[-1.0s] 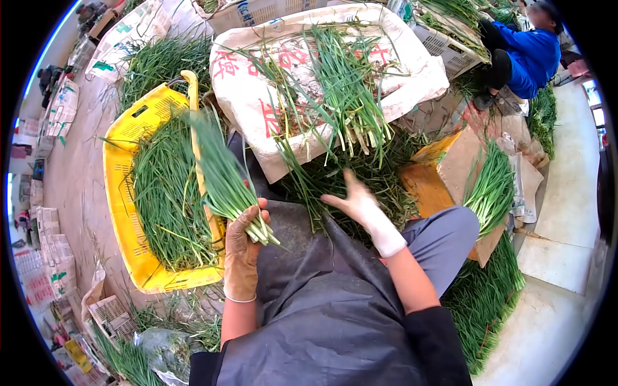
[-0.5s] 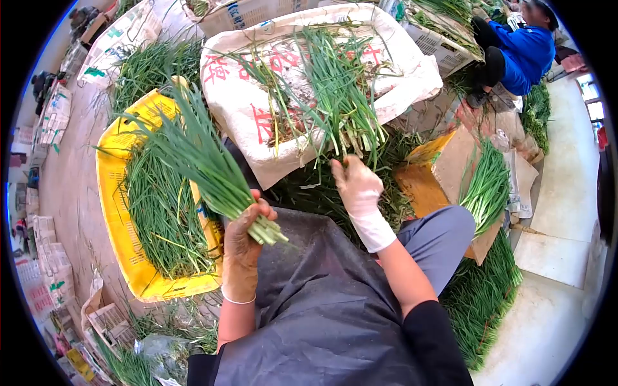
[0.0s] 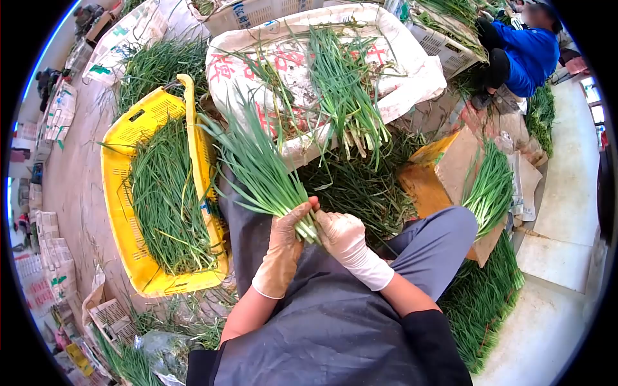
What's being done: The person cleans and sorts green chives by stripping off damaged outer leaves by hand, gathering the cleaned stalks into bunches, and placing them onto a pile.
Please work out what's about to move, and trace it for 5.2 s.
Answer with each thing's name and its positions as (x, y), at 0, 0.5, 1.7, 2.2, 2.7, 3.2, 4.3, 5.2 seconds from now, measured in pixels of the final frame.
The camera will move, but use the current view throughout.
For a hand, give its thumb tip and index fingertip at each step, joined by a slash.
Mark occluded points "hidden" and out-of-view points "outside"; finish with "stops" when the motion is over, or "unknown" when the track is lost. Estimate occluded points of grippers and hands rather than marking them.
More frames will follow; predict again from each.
bunch of green chives: (268, 178) (247, 180) (214, 183) (254, 186) (242, 191) (250, 186) (369, 171) (496, 108)
single chive stalk: hidden hidden (338, 117) (305, 182) (278, 195) hidden hidden hidden
left hand: (305, 205)/(303, 198) (280, 202)/(281, 193) (245, 203)/(249, 194) (293, 208)/(287, 204) (280, 214)/(274, 209) (293, 224)/(283, 213) (375, 239)/(370, 210) (492, 154)/(486, 138)
right hand: (320, 217)/(322, 207) (335, 169)/(338, 168) (344, 168)/(351, 166) (313, 223)/(317, 217) (337, 232)/(337, 230) (344, 179)/(341, 183) (378, 263)/(408, 182) (466, 162)/(484, 147)

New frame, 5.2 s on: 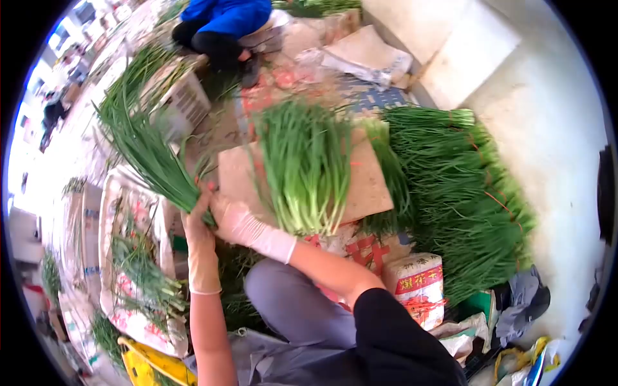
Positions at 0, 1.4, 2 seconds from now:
bunch of green chives: (162, 166) (119, 376) (127, 368)
left hand: (210, 193)/(200, 181) (133, 385)/(118, 363) (144, 385)/(129, 362)
right hand: (213, 226)/(208, 189) (238, 360)/(234, 353) (197, 371)/(197, 365)

